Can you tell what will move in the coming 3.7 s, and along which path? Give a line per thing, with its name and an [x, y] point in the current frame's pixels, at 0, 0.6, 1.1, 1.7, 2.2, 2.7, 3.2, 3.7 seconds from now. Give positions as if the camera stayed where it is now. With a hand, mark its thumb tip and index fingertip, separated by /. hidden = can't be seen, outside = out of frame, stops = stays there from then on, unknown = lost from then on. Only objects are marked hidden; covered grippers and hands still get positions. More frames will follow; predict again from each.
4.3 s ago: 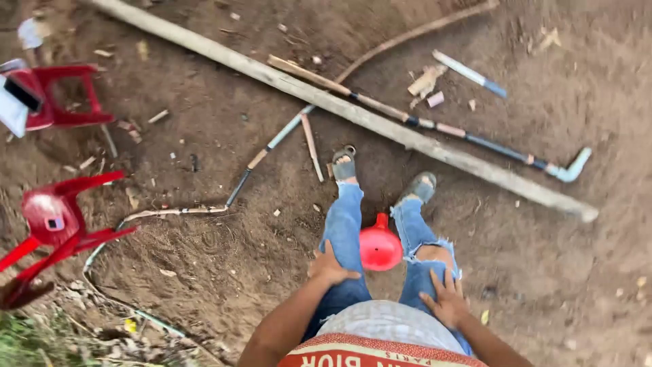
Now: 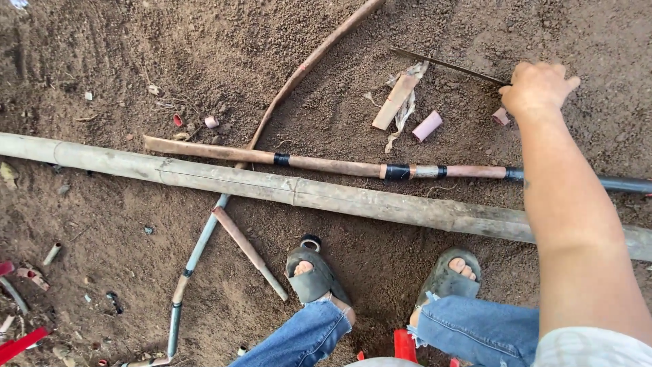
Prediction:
hacksaw blade with dark taped handle: [464, 70] [368, 60] [346, 89] [358, 86] [382, 87] [390, 84] [389, 85] [420, 107]
short flat tan pipe piece: [394, 101] [394, 101] [394, 101] [397, 100] [406, 110] [406, 108] [408, 114] [420, 113]
small red plastic stool: [403, 350] [403, 350] [403, 350] [396, 358] [393, 354] [405, 350] [417, 344] [405, 354]
right hand: [503, 90]/[524, 81] [403, 102]/[420, 102] [374, 127]/[409, 95] [389, 133]/[413, 119] [399, 136]/[415, 137] [400, 135]/[415, 139] [403, 135]/[422, 130] [410, 141]/[422, 138]

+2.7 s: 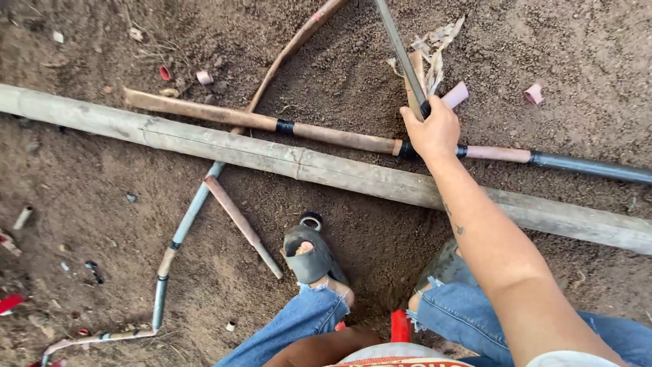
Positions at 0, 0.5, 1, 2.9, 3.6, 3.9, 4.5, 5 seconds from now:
hacksaw blade with dark taped handle: [401, 53] [401, 54] [432, 79] [566, 54] [620, 146] [564, 143] [515, 209] [544, 232]
short flat tan pipe piece: [416, 82] [417, 89] [430, 87] [522, 108] [556, 165] [523, 159] [478, 212] [494, 214]
small red plastic stool: [398, 330] [410, 325] [398, 334] hidden hidden hidden hidden hidden
left hand: outside/[357, 365] [356, 355]/[356, 345] [376, 357]/[373, 352] [417, 265]/[406, 255] [388, 201]/[369, 182] [423, 213]/[399, 180] [429, 187]/[403, 144] [419, 199]/[387, 162]
right hand: [408, 110]/[423, 114] [412, 109]/[432, 105] [419, 116]/[432, 113] [497, 174]/[514, 163] [514, 234]/[538, 212] [486, 222]/[520, 199] [462, 284]/[502, 246] [459, 286]/[489, 253]

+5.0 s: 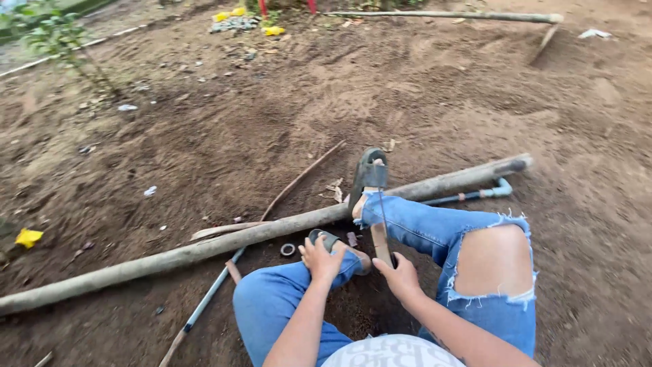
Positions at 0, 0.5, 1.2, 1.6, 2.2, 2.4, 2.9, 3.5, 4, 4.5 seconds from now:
hacksaw blade with dark taped handle: [383, 219] [385, 235] [361, 243] [361, 241] [366, 229] [377, 231] [371, 224] [376, 252] [358, 236] [339, 247]
short flat tan pipe piece: [381, 245] [380, 249] [362, 262] [372, 272] [375, 261] [377, 260] [374, 247] [341, 238] [325, 227] [322, 229]
left hand: [348, 249]/[329, 239] [358, 274]/[363, 273] [367, 294]/[362, 279] [376, 305]/[368, 298] [380, 291]/[374, 280] [377, 291]/[373, 285] [375, 263]/[376, 267] [348, 257]/[345, 247] [315, 243]/[312, 237] [318, 239]/[312, 239]
right hand: [376, 267]/[388, 262] [376, 263]/[382, 263] [357, 276]/[377, 268] [374, 290]/[379, 287] [375, 275]/[380, 273] [375, 271]/[378, 276] [376, 260]/[374, 263] [380, 273]/[377, 260] [389, 280]/[379, 269] [380, 278]/[369, 273]

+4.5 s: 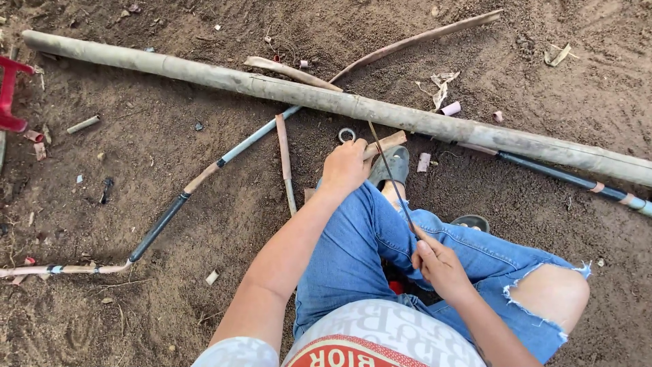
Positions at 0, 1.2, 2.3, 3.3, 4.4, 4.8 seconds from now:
short flat tan pipe piece: [381, 146] [388, 147] [385, 150] [388, 157] stops
left hand: [370, 157]/[363, 151] [374, 158]/[368, 149] [373, 165]/[366, 150] [373, 171]/[372, 156] [367, 167]/[365, 162] [367, 170]/[366, 162]

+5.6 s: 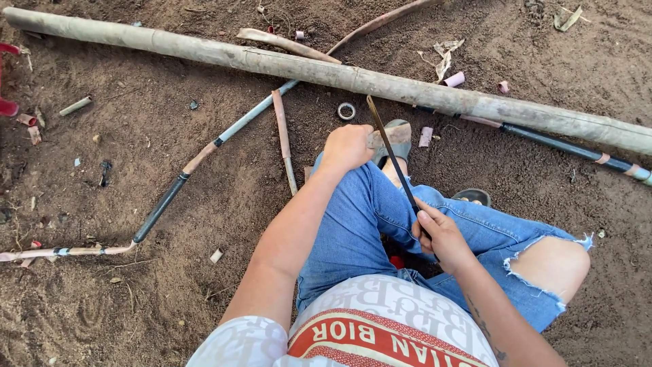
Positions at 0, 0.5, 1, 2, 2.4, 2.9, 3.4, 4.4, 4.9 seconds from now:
hacksaw blade with dark taped handle: [393, 158] [393, 157] [391, 163] [393, 153] [397, 161] [405, 162] [402, 154] [385, 138] [381, 138]
short flat tan pipe piece: [386, 137] [387, 135] [383, 139] [383, 130] [390, 136] [390, 136] [406, 137] [390, 136] [377, 132]
left hand: [366, 150]/[365, 142] [367, 151]/[366, 144] [365, 154]/[362, 146] [369, 145]/[362, 142] [369, 151]/[367, 144] [371, 150]/[367, 140] [377, 147]/[379, 140] [371, 150]/[367, 144] [364, 145]/[358, 146]
right hand: [423, 212]/[415, 197] [422, 212]/[415, 198] [420, 215]/[412, 202] [428, 208]/[418, 196] [425, 218]/[419, 204] [427, 233]/[426, 206] [425, 226]/[429, 195] [421, 208]/[413, 177] [416, 205]/[404, 171]

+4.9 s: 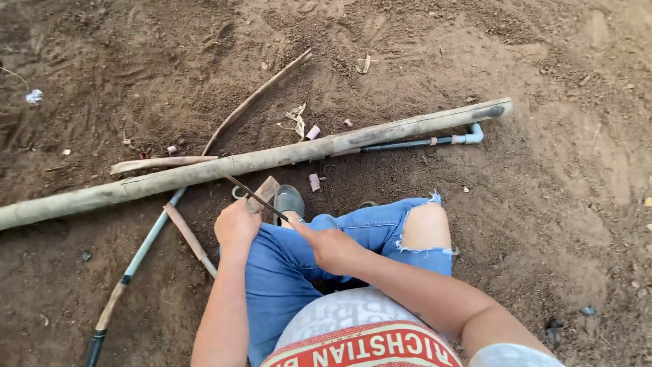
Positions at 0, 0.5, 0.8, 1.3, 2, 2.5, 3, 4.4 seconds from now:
hacksaw blade with dark taped handle: [260, 200] [260, 204] [260, 207] [262, 213] [265, 211] [266, 203] [262, 204] [260, 204]
short flat tan pipe piece: [261, 196] [261, 202] [261, 206] [268, 207] [269, 203] [280, 203] [273, 198] [271, 199]
left hand: [254, 211]/[250, 214] [253, 220]/[251, 219] [253, 225]/[250, 224] [259, 231]/[252, 227] [262, 224]/[256, 221] [270, 222]/[264, 220] [264, 221]/[257, 217] [260, 217]/[256, 218]
right hand: [314, 239]/[291, 217] [316, 247]/[297, 226] [318, 251]/[298, 230] [325, 261]/[302, 238] [326, 256]/[306, 233] [327, 252]/[305, 228] [326, 254]/[303, 229] [321, 253]/[299, 228]

